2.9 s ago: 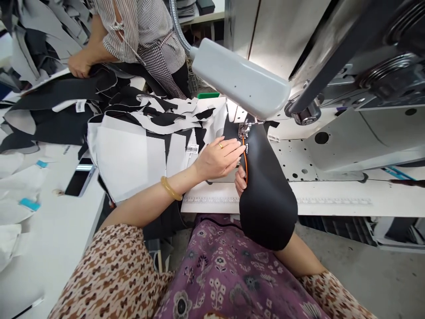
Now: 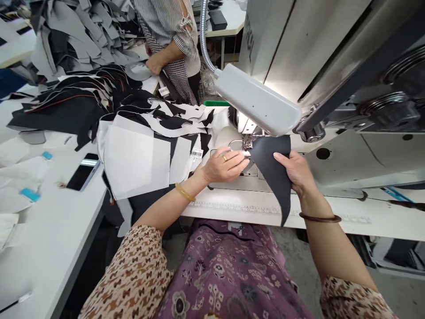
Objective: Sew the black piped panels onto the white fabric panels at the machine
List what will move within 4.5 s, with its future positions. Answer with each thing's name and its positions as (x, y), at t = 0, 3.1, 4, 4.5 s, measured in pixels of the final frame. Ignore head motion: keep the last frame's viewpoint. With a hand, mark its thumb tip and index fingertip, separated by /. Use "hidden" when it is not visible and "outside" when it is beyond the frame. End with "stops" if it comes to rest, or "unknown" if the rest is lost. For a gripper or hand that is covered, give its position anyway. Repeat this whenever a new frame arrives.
black panel with orange piping: (274, 168) (270, 148) stops
black and white fabric panel: (138, 161) (221, 230) (242, 205) (246, 193)
left hand: (238, 167)/(247, 164) (197, 181)/(199, 184) (221, 150)/(221, 152) (229, 158)/(236, 157)

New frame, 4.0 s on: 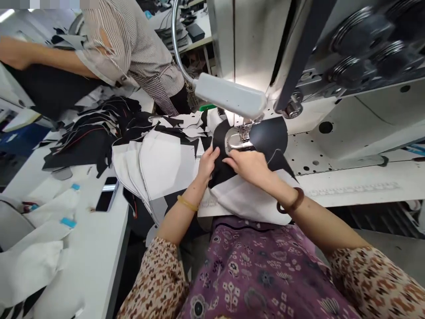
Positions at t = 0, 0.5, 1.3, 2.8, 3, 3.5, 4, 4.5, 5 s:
black and white fabric panel: (251, 193) (250, 180) (264, 179) (272, 177) (273, 174) (286, 176) (303, 168) (292, 163) (283, 157)
left hand: (221, 147)/(221, 149) (229, 152)/(236, 150) (238, 154)/(245, 145) (242, 154)/(251, 143) (243, 155)/(250, 142) (245, 156)/(249, 149) (240, 155)/(249, 152) (253, 154)/(247, 156) (245, 153)/(250, 153)
right hand: (224, 159)/(232, 159) (240, 148)/(249, 153) (262, 126)/(267, 139) (261, 118)/(262, 122) (299, 143)/(301, 141) (298, 155)/(308, 139) (264, 172)/(260, 175) (281, 162)/(277, 168) (275, 160)/(273, 167)

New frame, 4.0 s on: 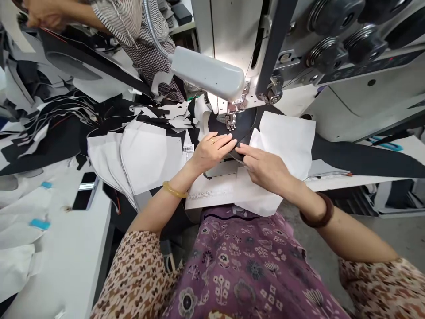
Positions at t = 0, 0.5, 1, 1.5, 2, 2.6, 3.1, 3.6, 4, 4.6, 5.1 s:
black and white fabric panel: (282, 155) (276, 154) (271, 151) (272, 158) (277, 150) (276, 152) (284, 155) (307, 145) (302, 146) (291, 149) (294, 154)
left hand: (227, 146)/(236, 143) (239, 145)/(234, 147) (231, 144)/(236, 144) (241, 145)/(231, 143) (231, 145)/(237, 145) (229, 138)/(234, 136) (230, 140)/(229, 146) (231, 139)/(237, 136) (231, 143)/(235, 142) (234, 140)/(234, 136) (231, 144)/(235, 143)
right hand: (249, 162)/(246, 165) (264, 152)/(261, 158) (259, 149)/(257, 157) (258, 143)/(254, 148) (247, 146)/(246, 155) (244, 142)/(245, 151) (250, 166)/(252, 162) (260, 143)/(256, 149) (248, 152)/(247, 159) (255, 142)/(251, 146) (247, 150)/(245, 158)

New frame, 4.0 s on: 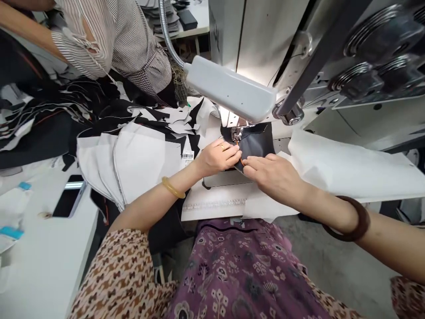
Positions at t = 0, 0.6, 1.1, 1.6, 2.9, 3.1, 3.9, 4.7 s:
black and white fabric panel: (312, 167) (301, 168) (303, 174) (290, 174) (306, 194) (309, 188) (299, 187) (309, 178)
left hand: (236, 156)/(239, 155) (239, 153)/(238, 149) (236, 157)/(240, 156) (233, 148)/(235, 147) (241, 155)/(237, 152) (235, 155)/(240, 154) (238, 148)/(234, 147) (238, 152)/(237, 156)
right hand: (254, 168)/(252, 174) (262, 157)/(257, 161) (253, 165)/(250, 172) (249, 160)/(248, 166) (265, 167)/(258, 168) (254, 172)/(251, 178) (268, 154)/(263, 155) (254, 169)/(252, 176)

